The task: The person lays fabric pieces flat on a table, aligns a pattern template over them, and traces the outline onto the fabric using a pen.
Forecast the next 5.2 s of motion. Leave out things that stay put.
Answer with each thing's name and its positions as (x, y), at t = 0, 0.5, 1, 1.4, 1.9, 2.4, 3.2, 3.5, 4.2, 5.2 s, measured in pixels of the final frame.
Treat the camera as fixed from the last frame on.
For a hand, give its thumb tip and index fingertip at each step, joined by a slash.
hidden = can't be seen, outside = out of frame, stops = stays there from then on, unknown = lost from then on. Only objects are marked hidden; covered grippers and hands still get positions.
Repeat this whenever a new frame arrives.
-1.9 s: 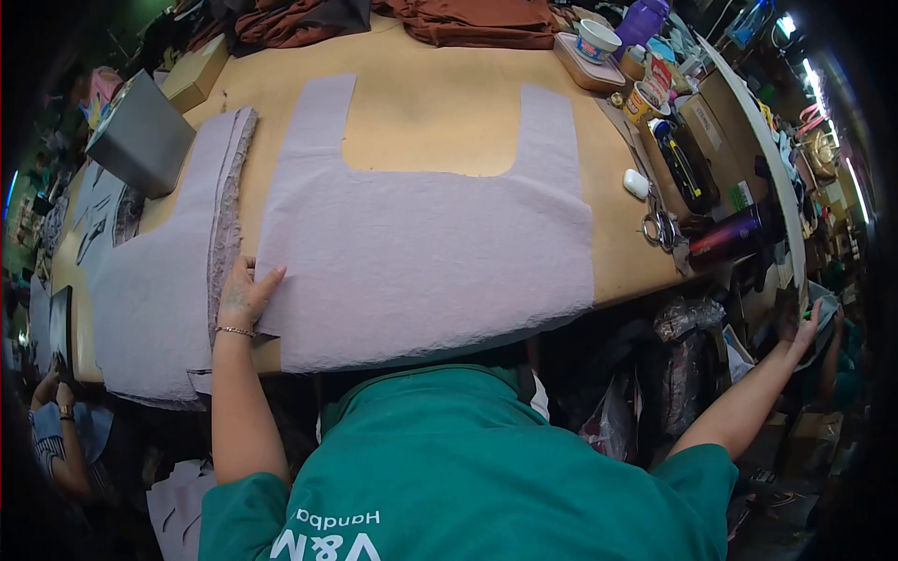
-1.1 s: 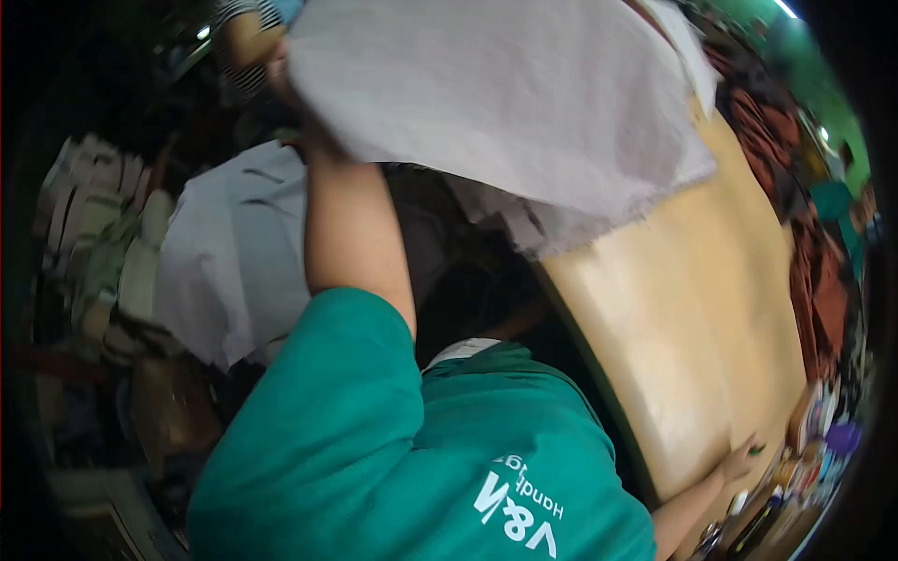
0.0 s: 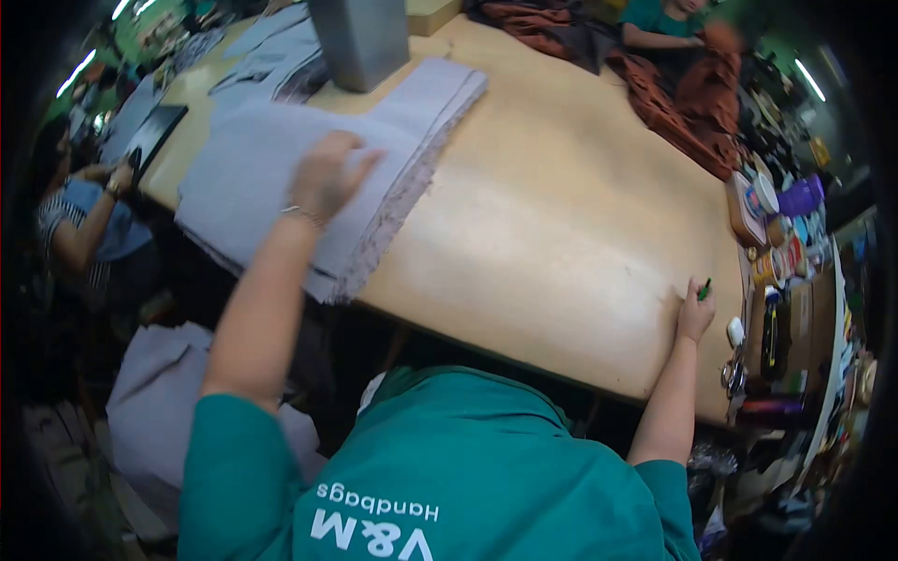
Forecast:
light gray U-shaped fabric piece: (260, 175) (266, 168) (261, 156) (270, 151) (278, 162) (291, 157) (513, 249) (599, 295) (607, 306) (679, 353)
green pen: (704, 289) (706, 288) (707, 287) (707, 286) (707, 287) (703, 292) (694, 243) (729, 312) (728, 360) (804, 400)
left hand: (376, 155)/(357, 148) (427, 106)/(420, 105) (432, 104)/(410, 103) (437, 101)/(404, 106) (258, 78)/(248, 87) outside (268, 163)/(253, 156) (269, 164)/(254, 159) (500, 215)/(480, 168) (570, 146)/(579, 157)
right hand: (695, 279)/(695, 292) (695, 277)/(695, 292) (696, 276)/(696, 292) (696, 276)/(696, 292) (695, 276)/(695, 292) (692, 277)/(692, 294) (668, 250)/(667, 240) (710, 314)/(715, 310) (713, 351)/(726, 357) (781, 368)/(786, 386)

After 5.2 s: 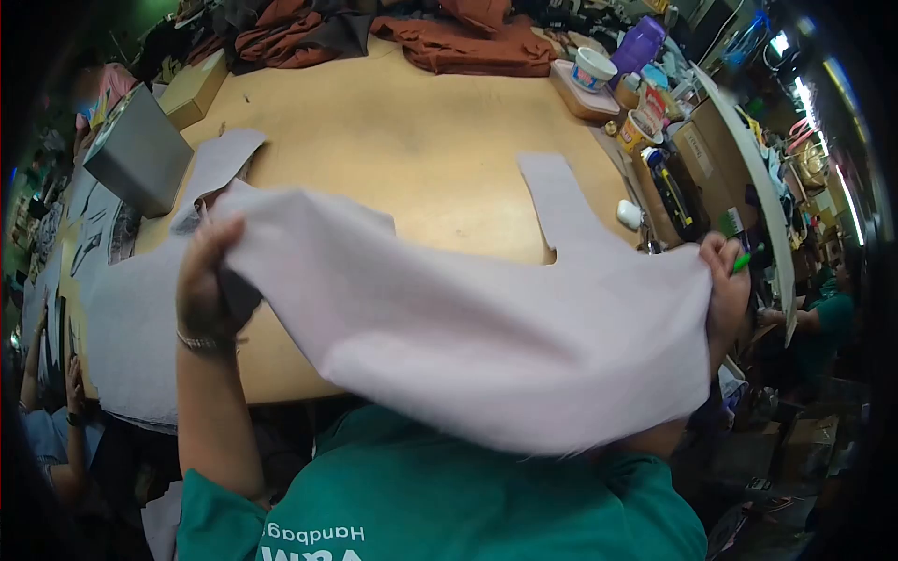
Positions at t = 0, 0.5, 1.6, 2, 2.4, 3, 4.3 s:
light gray U-shaped fabric piece: (484, 337) (481, 80) (435, 284) (435, 284) (435, 284) (426, 274) (404, 262)
green pen: (741, 261) (671, 87) (615, 223) stops
metal scissors: (650, 238) (650, 238) (650, 238) (642, 233) (644, 235) (638, 234) (572, 184)
left hand: (243, 207)/(273, 199) (172, 96)/(187, 94) unknown
right hand: (689, 239)/(707, 255) (646, 95)/(658, 101) (643, 265)/(661, 266) (640, 255)/(655, 252) (649, 255)/(658, 254) (636, 238)/(632, 253) (562, 174)/(571, 212)

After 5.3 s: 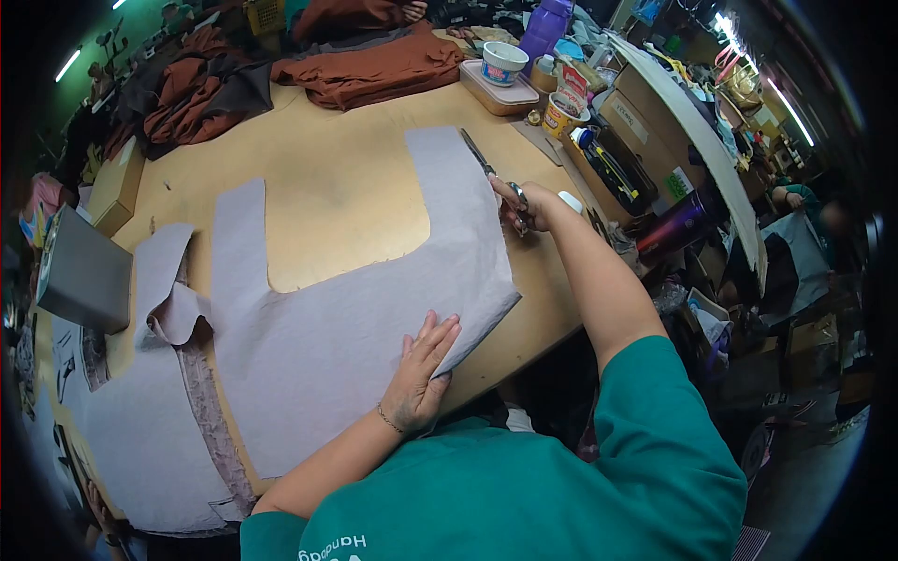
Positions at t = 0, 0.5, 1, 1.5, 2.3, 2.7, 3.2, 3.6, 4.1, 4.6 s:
light gray U-shaped fabric piece: (358, 337) (363, 336) (376, 320) (380, 328) (379, 302) (364, 290) (378, 297) (389, 303) (391, 304) (412, 306)
green pen: (559, 218) (559, 218) (559, 218) (549, 212) (530, 276) (502, 301) (580, 292) (512, 318) (446, 206) (702, 333)
metal scissors: (502, 187) (579, 175) (602, 223) (611, 243) stops
left hand: (446, 379)/(459, 328) (483, 382)/(481, 338) (476, 348)/(468, 306) (445, 352)/(426, 311) (273, 245)/(253, 223) (265, 239)/(246, 222) unknown
right hand: (487, 177)/(505, 207) (559, 174)/(574, 192) (600, 242)/(618, 242) (561, 220)/(557, 216) (511, 287)/(528, 281) (482, 309)/(488, 266) (553, 296)/(571, 273) (502, 326)/(511, 303) (459, 207)/(451, 198) (735, 313)/(720, 303)

